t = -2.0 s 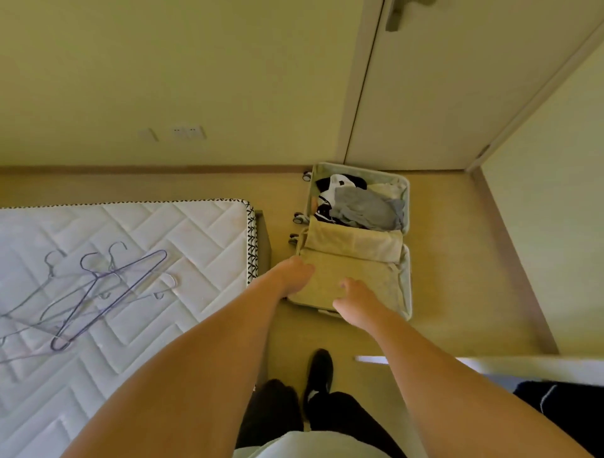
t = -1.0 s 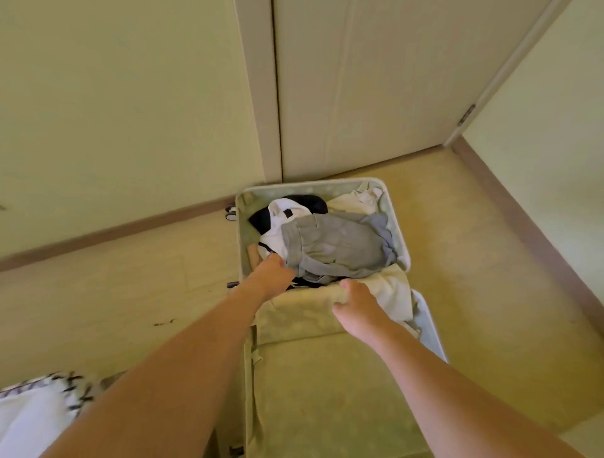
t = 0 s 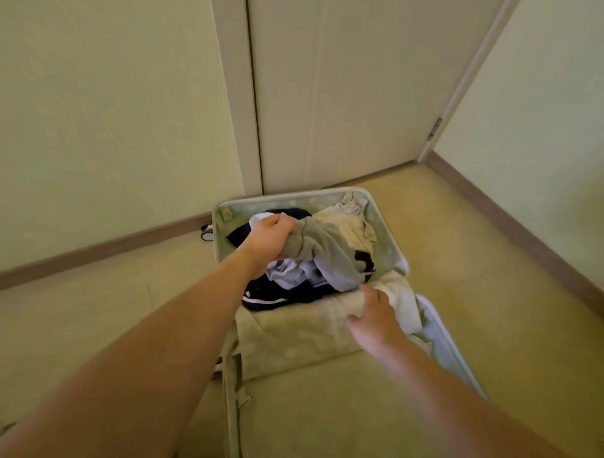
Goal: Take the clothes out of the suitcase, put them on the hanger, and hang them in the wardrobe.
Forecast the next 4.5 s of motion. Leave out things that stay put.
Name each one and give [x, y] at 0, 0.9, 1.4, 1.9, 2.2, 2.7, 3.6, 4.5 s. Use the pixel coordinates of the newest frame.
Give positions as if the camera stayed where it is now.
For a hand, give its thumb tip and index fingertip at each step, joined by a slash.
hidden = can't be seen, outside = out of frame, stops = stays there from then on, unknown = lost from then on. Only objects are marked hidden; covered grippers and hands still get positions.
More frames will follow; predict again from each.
grey shorts: [319, 251] outside hidden hidden hidden hidden hidden hidden

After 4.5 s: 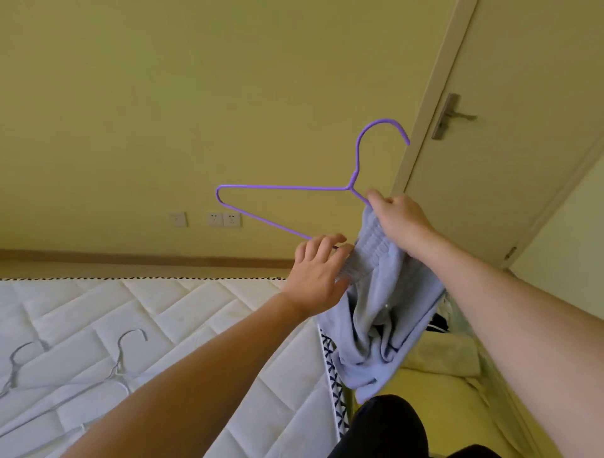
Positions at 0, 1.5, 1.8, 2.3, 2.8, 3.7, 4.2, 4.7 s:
grey shorts: [382, 307] [353, 301] [369, 294] [400, 270] [352, 289] [423, 266] outside hidden
purple hanger: [335, 210] [364, 240] [385, 203] [401, 166] [384, 181] [443, 164] outside hidden
left hand: [345, 279]/[346, 252] [275, 159]/[286, 164] [300, 176]/[319, 154] [351, 161]/[367, 125] [339, 173]/[333, 179] [404, 171]/[397, 173] outside unknown
right hand: [365, 190]/[380, 220] [388, 234]/[397, 246] [410, 222]/[398, 218] [423, 194]/[413, 194] [447, 228]/[476, 205] [479, 107]/[444, 137] outside unknown

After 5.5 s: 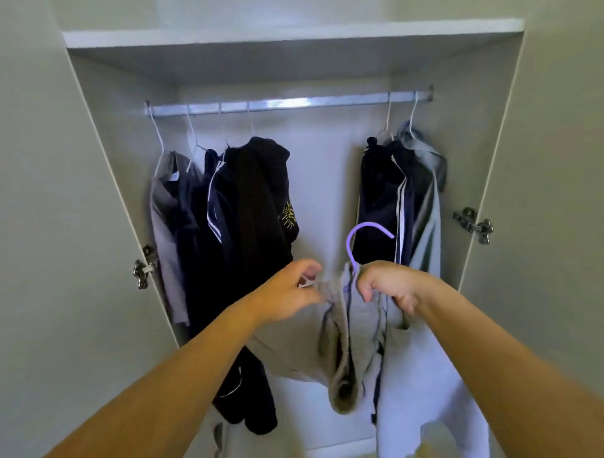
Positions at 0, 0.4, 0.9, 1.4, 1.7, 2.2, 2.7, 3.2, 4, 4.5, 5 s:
grey shorts: [354, 354] [321, 264] [337, 192] [374, 173] [375, 167] [368, 163] [373, 171] [371, 173] [375, 171] [359, 167] hidden
purple hanger: [355, 267] [342, 160] [337, 124] [364, 110] [358, 110] [361, 112] [360, 122] [361, 123] [368, 102] hidden hidden
left hand: [329, 297]/[327, 279] [324, 210]/[328, 226] [337, 155]/[344, 161] [368, 136]/[365, 145] [365, 131]/[366, 140] [362, 150]/[366, 150] [367, 153]/[370, 153] [370, 145]/[362, 157] [319, 142]/[304, 137] [220, 206]/[196, 193] outside
right hand: [362, 301]/[360, 292] [354, 190]/[344, 177] [340, 139]/[320, 138] [369, 125]/[366, 123] [365, 119]/[365, 123] [365, 122]/[366, 122] [362, 131]/[354, 132] [364, 128]/[357, 131] [356, 124]/[357, 109] [256, 190]/[250, 165] [118, 435]/[66, 418]

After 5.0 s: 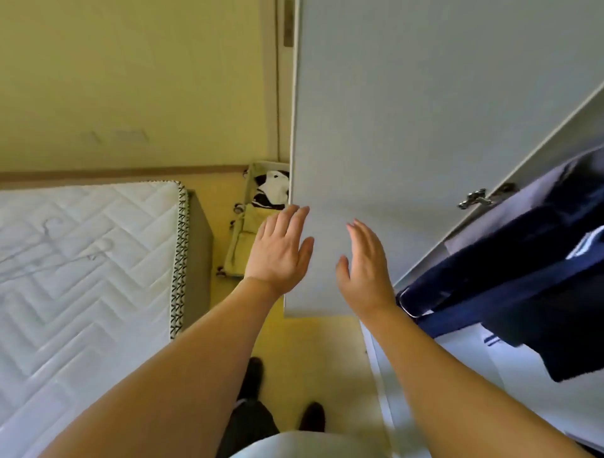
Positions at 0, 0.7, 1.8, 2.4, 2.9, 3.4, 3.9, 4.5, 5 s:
navy and white zip jacket: [272, 189] [272, 189] [272, 189] [277, 189] [276, 173] [232, 134] [88, 132] [118, 244] [116, 240]
white wire hanger: [45, 250] [45, 250] [45, 250] [45, 250] [45, 250] [45, 250] [45, 250] [45, 250] [4, 242]
left hand: [309, 236]/[302, 211] [157, 173]/[152, 161] [255, 152]/[257, 149] [264, 204]/[263, 196] [273, 156]/[275, 158] [196, 82]/[213, 87] [35, 115]/[57, 115] [57, 246]/[60, 247] [62, 225]/[63, 235]
right hand: [346, 257]/[350, 226] [200, 190]/[202, 169] [274, 161]/[279, 155] [282, 208]/[286, 201] [274, 183]/[290, 174] [240, 99]/[237, 95] [50, 70]/[47, 47] [118, 205]/[123, 205] [99, 221]/[99, 212]

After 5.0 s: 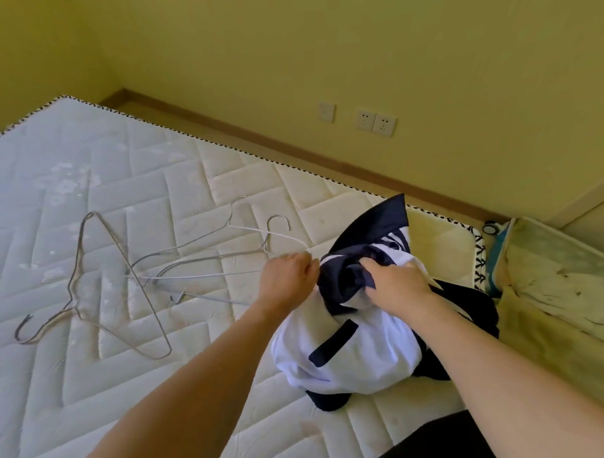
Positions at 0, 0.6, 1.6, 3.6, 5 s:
navy and white zip jacket: [368, 316] [380, 327] [380, 328] [453, 305] [540, 342]
white wire hanger: [225, 250] [324, 255] [354, 199] [595, 130] outside
left hand: [311, 259]/[302, 274] [332, 241]/[325, 226] [375, 147]/[364, 177] outside/[593, 130] [554, 280]/[539, 280]
right hand: [367, 276]/[364, 254] [418, 297]/[414, 276] [442, 285]/[440, 295] outside outside

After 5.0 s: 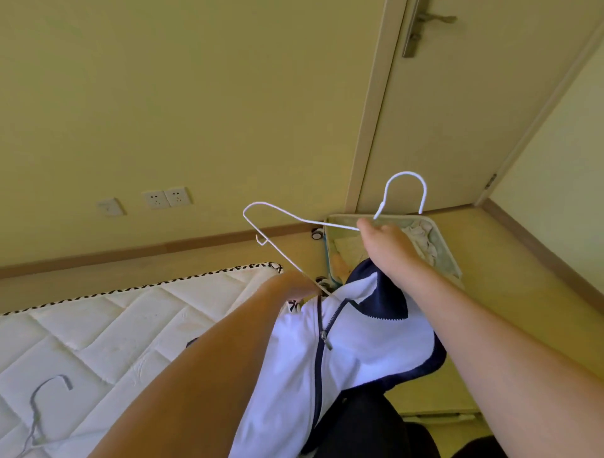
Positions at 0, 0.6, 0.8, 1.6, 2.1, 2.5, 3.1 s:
navy and white zip jacket: [326, 354] [318, 347] [303, 345] [314, 341] [343, 345] [556, 397] hidden
white wire hanger: [344, 241] [378, 258] [362, 248] [414, 217] [431, 189] outside hidden
left hand: [320, 287]/[311, 294] [250, 252]/[260, 245] [234, 227]/[237, 225] [190, 195]/[201, 188] [306, 182]/[331, 172] [566, 191]/[587, 214] unknown
right hand: [360, 222]/[371, 247] [381, 250]/[383, 264] [360, 247]/[364, 254] [420, 213]/[409, 217] [409, 190]/[384, 184] outside unknown

